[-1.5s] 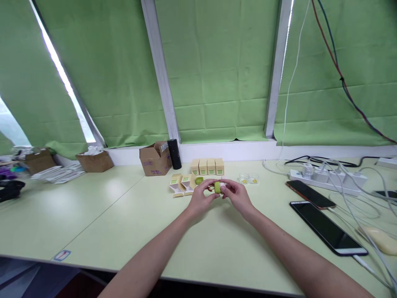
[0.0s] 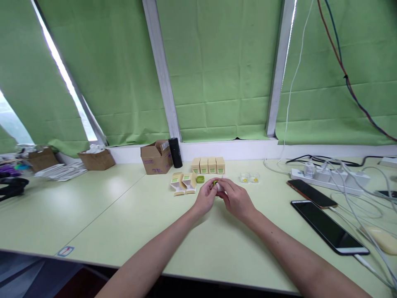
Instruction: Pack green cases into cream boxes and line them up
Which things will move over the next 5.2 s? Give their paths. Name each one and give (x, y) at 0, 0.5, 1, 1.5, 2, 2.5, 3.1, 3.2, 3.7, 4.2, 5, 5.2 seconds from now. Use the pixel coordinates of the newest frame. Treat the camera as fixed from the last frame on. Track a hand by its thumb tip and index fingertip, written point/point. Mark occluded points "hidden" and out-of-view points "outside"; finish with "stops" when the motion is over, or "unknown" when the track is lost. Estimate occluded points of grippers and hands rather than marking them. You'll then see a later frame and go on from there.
green case: (215, 183) (215, 183) (215, 186) (215, 186) (215, 184) (218, 184) (219, 188) (219, 187) (212, 177) (210, 176) (206, 178) (207, 178)
clear plastic cover: (255, 179) (255, 179) (255, 179) (255, 179) (255, 179) (255, 179) (255, 179) (255, 179) (255, 179) (255, 173) (227, 182) (224, 187)
left hand: (220, 184)/(222, 179) (220, 184)/(220, 178) (223, 187)/(223, 178) (223, 187)/(222, 179) (222, 185)/(220, 176) (212, 187)/(212, 175) (217, 192)/(223, 181) (218, 191)/(222, 180) (213, 181)/(211, 175) (212, 179)/(208, 175) (207, 176)/(208, 177) (208, 178)/(209, 179)
right hand: (223, 190)/(215, 182) (223, 190)/(215, 181) (223, 191)/(215, 183) (223, 190)/(215, 183) (223, 192)/(215, 178) (221, 186)/(224, 178) (222, 182)/(220, 187) (224, 180)/(221, 186) (258, 180)/(257, 172) (256, 169)/(255, 171) (229, 183)/(233, 172) (222, 190)/(226, 175)

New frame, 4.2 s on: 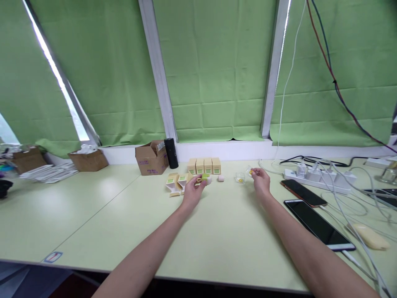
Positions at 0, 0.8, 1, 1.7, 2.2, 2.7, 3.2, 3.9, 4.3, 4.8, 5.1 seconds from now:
green case: (205, 177) (201, 179) (202, 179) (208, 181) (211, 184) (214, 184) (217, 182) (220, 180) (217, 184) stops
clear plastic cover: (249, 174) (222, 183) (219, 187) (216, 189) (216, 189) (217, 190) (217, 189) (220, 185) (219, 188) stops
left hand: (207, 179)/(204, 175) (203, 177)/(204, 178) (204, 178)/(205, 180) (209, 184)/(208, 180) (212, 187)/(211, 181) (207, 182)/(207, 178) (208, 183)/(208, 179) (209, 184)/(209, 179) (210, 184)/(209, 180) (211, 189)/(211, 182) (199, 186)/(200, 179)
right hand: (251, 170)/(250, 172) (224, 184)/(228, 172) (218, 191)/(222, 176) (214, 192)/(219, 178) (214, 193)/(219, 179) (217, 190)/(223, 178) (220, 186)/(224, 177) (227, 181)/(224, 175) (219, 187)/(226, 175) (216, 191)/(217, 181) (218, 188)/(219, 183)

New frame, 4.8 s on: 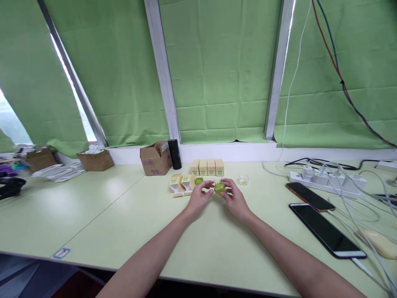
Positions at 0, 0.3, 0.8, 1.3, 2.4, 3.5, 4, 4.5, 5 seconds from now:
clear plastic cover: (220, 191) (221, 190) (218, 198) (220, 201) stops
cream box with green label: (187, 183) (187, 183) (188, 181) (189, 180) (220, 177) (212, 190) (208, 179) (213, 183) (216, 185)
left hand: (214, 190)/(215, 183) (203, 187)/(204, 180) (192, 187)/(188, 181) (188, 186)/(187, 179) (216, 194)/(213, 181) (215, 197)/(209, 182) (207, 181)/(199, 172) (209, 182)/(205, 176) (215, 192)/(213, 180)
right hand: (220, 192)/(221, 182) (222, 189)/(223, 185) (223, 198)/(223, 193) (223, 197)/(223, 185) (222, 185)/(229, 175) (229, 190)/(228, 175) (227, 190)/(225, 177) (225, 190)/(217, 181) (225, 187)/(219, 178)

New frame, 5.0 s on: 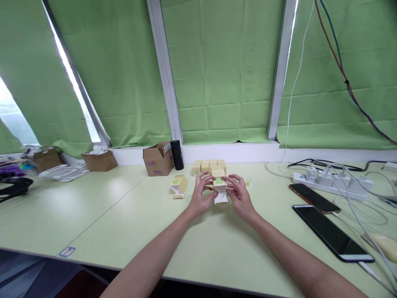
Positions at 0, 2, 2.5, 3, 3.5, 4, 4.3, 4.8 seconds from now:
cream box with green label: (220, 185) (220, 183) (217, 181) (218, 181) (219, 180) (218, 180) (217, 176) (209, 176)
left hand: (218, 192)/(215, 180) (219, 192)/(215, 177) (217, 188)/(213, 178) (217, 188)/(215, 177) (219, 186)/(216, 179) (219, 187)/(216, 181) (216, 186)/(215, 177) (213, 182)/(205, 173)
right hand: (228, 188)/(222, 179) (227, 187)/(223, 179) (223, 191)/(221, 181) (222, 191)/(221, 180) (223, 189)/(221, 181) (224, 189)/(221, 183) (222, 190)/(219, 180) (222, 198)/(214, 182)

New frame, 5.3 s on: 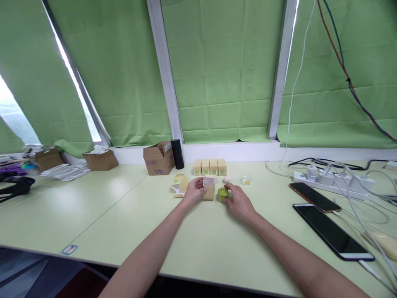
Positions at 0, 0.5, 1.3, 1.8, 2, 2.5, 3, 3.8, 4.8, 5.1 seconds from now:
green case: (223, 192) (226, 191) (234, 174) (226, 179) (228, 179) (227, 183) (223, 190) (221, 196) stops
clear plastic cover: (222, 198) (225, 197) (233, 179) (223, 181) (225, 182) (224, 186) (221, 194) hidden hidden hidden
cream box with green label: (208, 189) (212, 191) (217, 195) (222, 198) stops
left hand: (209, 190)/(207, 180) (208, 186)/(208, 186) (210, 190)/(214, 179) (215, 193)/(218, 180) (214, 194)/(218, 180) (213, 196)/(218, 180) (212, 196)/(217, 181) (212, 197)/(218, 181) (216, 193)/(218, 180) (220, 191)/(217, 182)
right hand: (226, 199)/(223, 188) (229, 197)/(228, 189) (233, 180)/(239, 173) (228, 185)/(231, 175) (229, 185)/(232, 176) (230, 189)/(230, 179) (227, 197)/(226, 189) (224, 192)/(222, 194) (234, 184)/(232, 183) (233, 187)/(231, 182)

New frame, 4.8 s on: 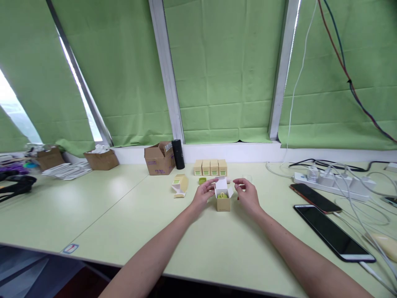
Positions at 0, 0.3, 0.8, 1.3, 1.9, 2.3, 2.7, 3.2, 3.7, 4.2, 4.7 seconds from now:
left hand: (217, 193)/(219, 180) (221, 191)/(218, 182) (222, 193)/(217, 183) (223, 193)/(218, 183) (223, 192)/(214, 182) (222, 193)/(216, 186) (222, 192)/(217, 189) (219, 193)/(219, 193) (220, 196)/(220, 197) (219, 198)/(220, 200) (218, 193)/(220, 194)
right hand: (235, 184)/(233, 183) (234, 187)/(232, 182) (232, 191)/(230, 182) (225, 191)/(227, 184) (225, 192)/(227, 184) (226, 191)/(227, 184) (228, 189)/(227, 187) (228, 194)/(228, 194) (229, 197)/(228, 197) (229, 199)/(230, 202) (231, 200)/(227, 194)

